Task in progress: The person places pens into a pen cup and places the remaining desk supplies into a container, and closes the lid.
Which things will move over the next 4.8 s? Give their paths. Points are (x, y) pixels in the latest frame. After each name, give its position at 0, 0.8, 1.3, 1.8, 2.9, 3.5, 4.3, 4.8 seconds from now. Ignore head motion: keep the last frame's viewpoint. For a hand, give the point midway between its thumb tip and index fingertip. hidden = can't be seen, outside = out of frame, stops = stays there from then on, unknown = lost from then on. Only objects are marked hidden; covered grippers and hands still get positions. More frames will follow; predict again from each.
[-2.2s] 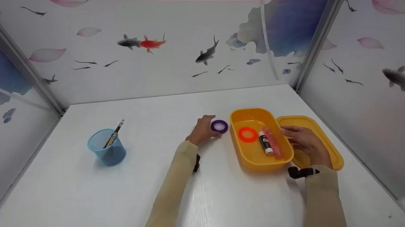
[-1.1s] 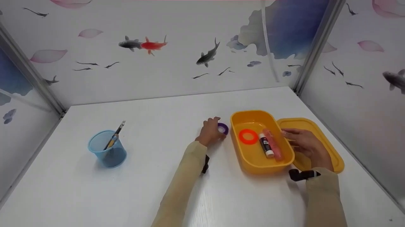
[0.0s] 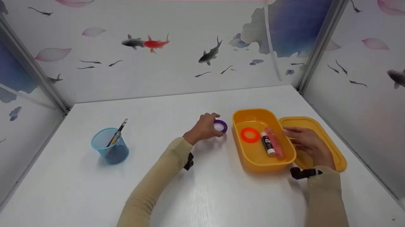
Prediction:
purple tape roll: (220, 127) (230, 129) (244, 132) (255, 138) (253, 150) stops
left hand: (225, 126) (235, 128) (249, 134) (260, 140) (261, 137) (240, 129) (241, 132) (241, 133)

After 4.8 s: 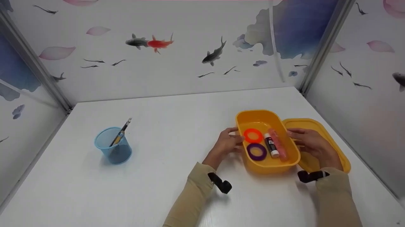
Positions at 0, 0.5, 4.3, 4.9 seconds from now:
yellow container lid: (316, 145) (316, 145) hidden (276, 116)
right hand: (287, 131) (306, 126) unknown

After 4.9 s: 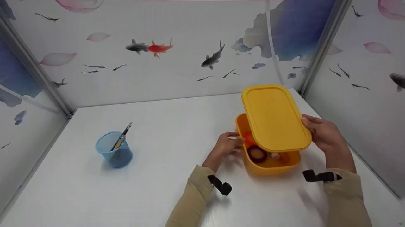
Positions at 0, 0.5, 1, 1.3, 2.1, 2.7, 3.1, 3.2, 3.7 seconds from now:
yellow container lid: (276, 118) (269, 125) (268, 130) (268, 134) (269, 140) (268, 140) (268, 140) (268, 141) hidden
left hand: (245, 137) (242, 124) (244, 127) (245, 129) (248, 137) (244, 132) stops
right hand: (302, 117) (293, 121) (290, 126) (289, 130) (291, 138) (286, 132) stops

